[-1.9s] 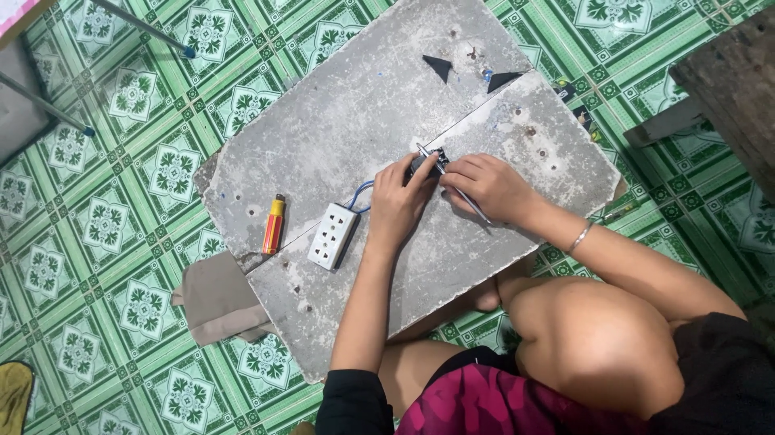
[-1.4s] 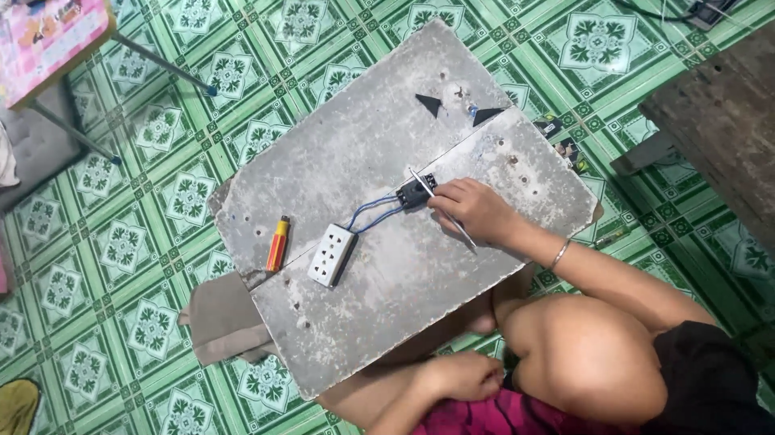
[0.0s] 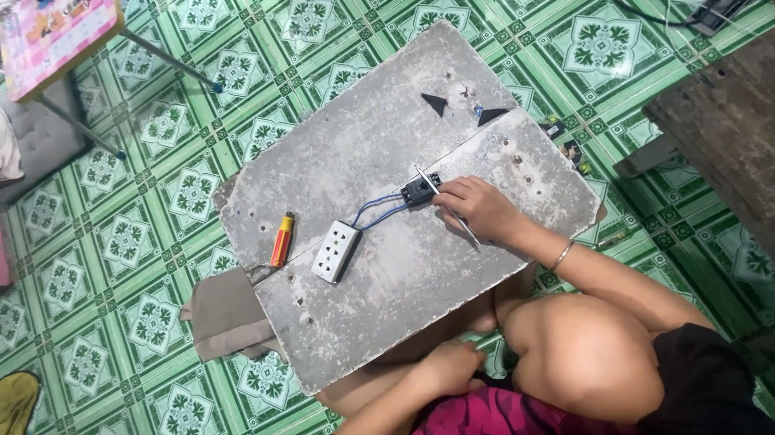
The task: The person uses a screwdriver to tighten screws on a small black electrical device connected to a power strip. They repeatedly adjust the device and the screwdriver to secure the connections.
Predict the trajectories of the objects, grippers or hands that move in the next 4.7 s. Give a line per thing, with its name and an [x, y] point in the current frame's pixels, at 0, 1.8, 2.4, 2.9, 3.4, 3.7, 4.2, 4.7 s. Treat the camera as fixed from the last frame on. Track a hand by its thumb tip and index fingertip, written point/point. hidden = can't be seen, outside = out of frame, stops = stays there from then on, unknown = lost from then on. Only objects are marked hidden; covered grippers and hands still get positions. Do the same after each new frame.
thin metal screwdriver: [447, 207] [446, 203] [446, 205] [447, 199] [446, 199] [437, 193] stops

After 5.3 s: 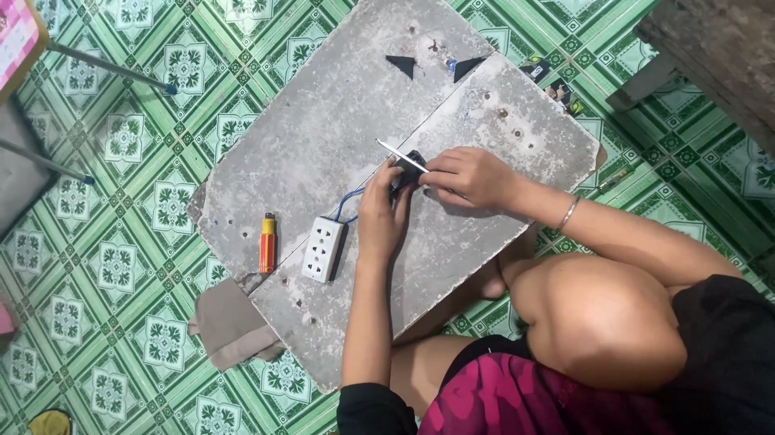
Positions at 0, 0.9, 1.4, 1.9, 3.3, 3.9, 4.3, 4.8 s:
thin metal screwdriver: [420, 168] [420, 165] [418, 165] [418, 168] [449, 194] [455, 179] [423, 154] [404, 157]
right hand: [431, 185]/[425, 178] [432, 184]/[427, 178] [430, 183]/[426, 178] [433, 186]/[422, 180] [458, 207]/[443, 195] [460, 184]/[449, 177] [414, 155]/[425, 159] [402, 159]/[409, 163]

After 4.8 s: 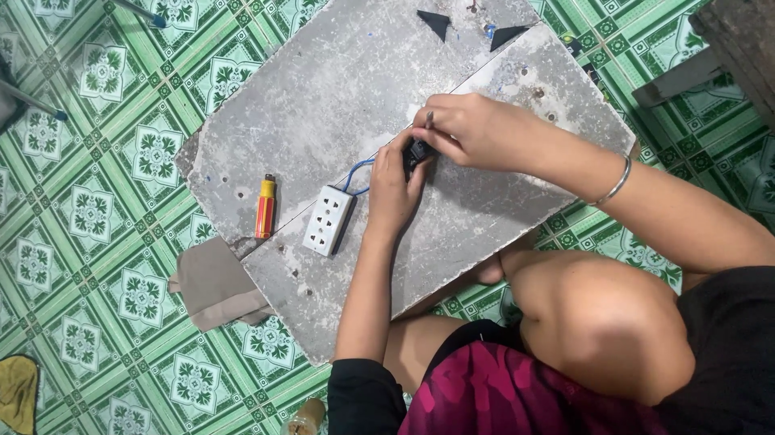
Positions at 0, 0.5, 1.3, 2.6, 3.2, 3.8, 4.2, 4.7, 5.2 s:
thin metal screwdriver: [427, 127] [409, 133] [416, 116] [415, 122] [427, 121] [464, 184] stops
left hand: [429, 164]/[410, 133] [427, 165]/[408, 135] [432, 161]/[417, 129] [430, 159]/[418, 137] [430, 159]/[418, 132] [428, 160]/[423, 130] [430, 160]/[416, 134] [430, 159]/[424, 136] [431, 159]/[433, 126]
right hand: [425, 129]/[431, 134] [413, 136]/[425, 138] [414, 125]/[436, 131] [418, 133]/[436, 135] [421, 131]/[433, 135] [445, 184]/[444, 180] [445, 187]/[447, 180] stops

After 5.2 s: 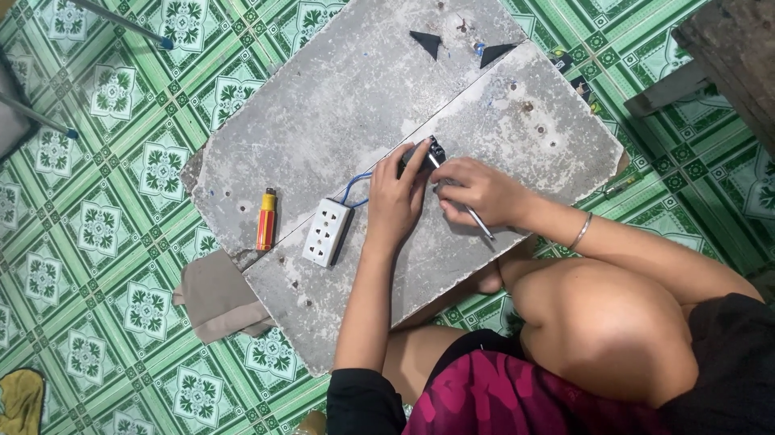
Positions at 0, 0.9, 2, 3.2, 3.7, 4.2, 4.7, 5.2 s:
thin metal screwdriver: [461, 197] [460, 195] [459, 197] [458, 190] [459, 192] [473, 187] [474, 167] [486, 161]
small black circuit breaker: [424, 157] [424, 156] [426, 157] [424, 158] [426, 160] [424, 156] [436, 167] [443, 153]
white power strip with blue wires: [326, 232] [326, 232] [326, 232] [326, 232] [326, 232] [326, 232] [334, 232] [342, 218]
left hand: [429, 171]/[429, 140] [427, 169]/[417, 157] [427, 172]/[418, 155] [426, 171]/[425, 151] [426, 174]/[423, 151] [420, 172]/[416, 143] [431, 179]/[427, 150] [436, 180]/[427, 154]
right hand: [439, 201]/[445, 197] [439, 199]/[446, 196] [436, 208]/[447, 207] [436, 207]/[445, 201] [437, 208]/[445, 203] [444, 190]/[451, 185] [447, 177]/[434, 146] [451, 166]/[455, 140]

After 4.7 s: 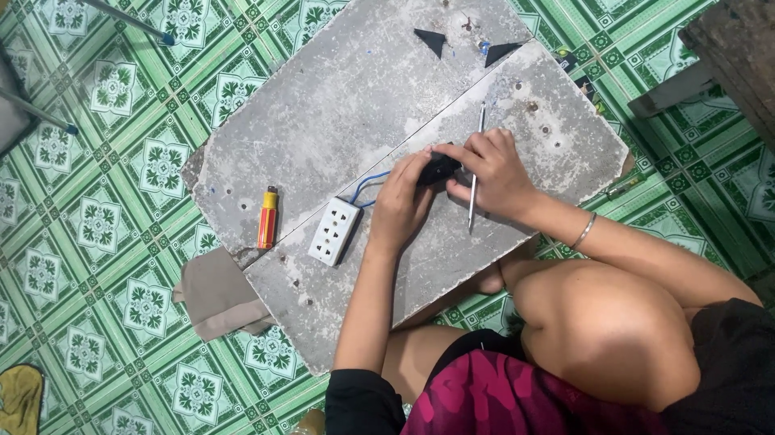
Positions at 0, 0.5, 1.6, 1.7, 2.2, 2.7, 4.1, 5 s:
small black circuit breaker: [438, 167] [445, 153] [446, 155] [443, 158] [441, 163] [440, 164] [445, 156] [442, 156]
white power strip with blue wires: [334, 231] [342, 217] [322, 141] [321, 140] [320, 141] [318, 142] [318, 146] [316, 152]
left hand: [433, 179]/[430, 150] [438, 180]/[430, 154] [358, 159]/[324, 143] [359, 161]/[323, 143] [374, 162]/[342, 134] [389, 159]/[358, 128] [405, 162]/[366, 133] [379, 155]/[345, 129]
right hand: [449, 177]/[437, 145] [453, 166]/[457, 140] [447, 171]/[456, 145] [445, 175]/[454, 149] [442, 183]/[454, 156] [442, 183]/[453, 156] [444, 173]/[454, 145] [443, 172]/[450, 145]

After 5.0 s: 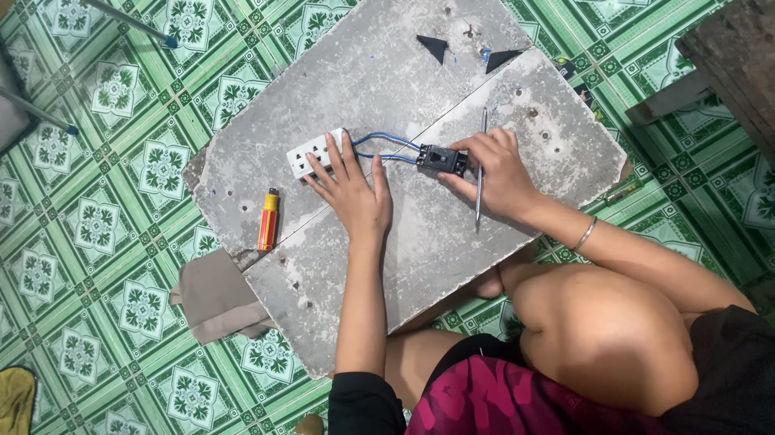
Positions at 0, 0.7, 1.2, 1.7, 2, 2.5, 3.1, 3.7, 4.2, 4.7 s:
thin metal screwdriver: [481, 167] [482, 166] [482, 169] [474, 178] [474, 180] [473, 183] stops
small black circuit breaker: [442, 160] [443, 153] [439, 160] [433, 178] stops
left hand: [380, 158]/[346, 132] [387, 160]/[346, 136] [405, 171]/[386, 138] [434, 179]/[427, 165] [437, 179]/[420, 168] [434, 174]/[418, 179] [433, 172]/[420, 182] [437, 173]/[425, 169] [441, 174]/[433, 173] [440, 173]/[430, 176]
right hand: [443, 175]/[450, 149] [445, 167]/[447, 138] [441, 173]/[441, 144] [438, 194]/[437, 164] [438, 196]/[437, 166] [436, 195]/[435, 166] [436, 194]/[436, 166] [433, 195]/[449, 169] stops

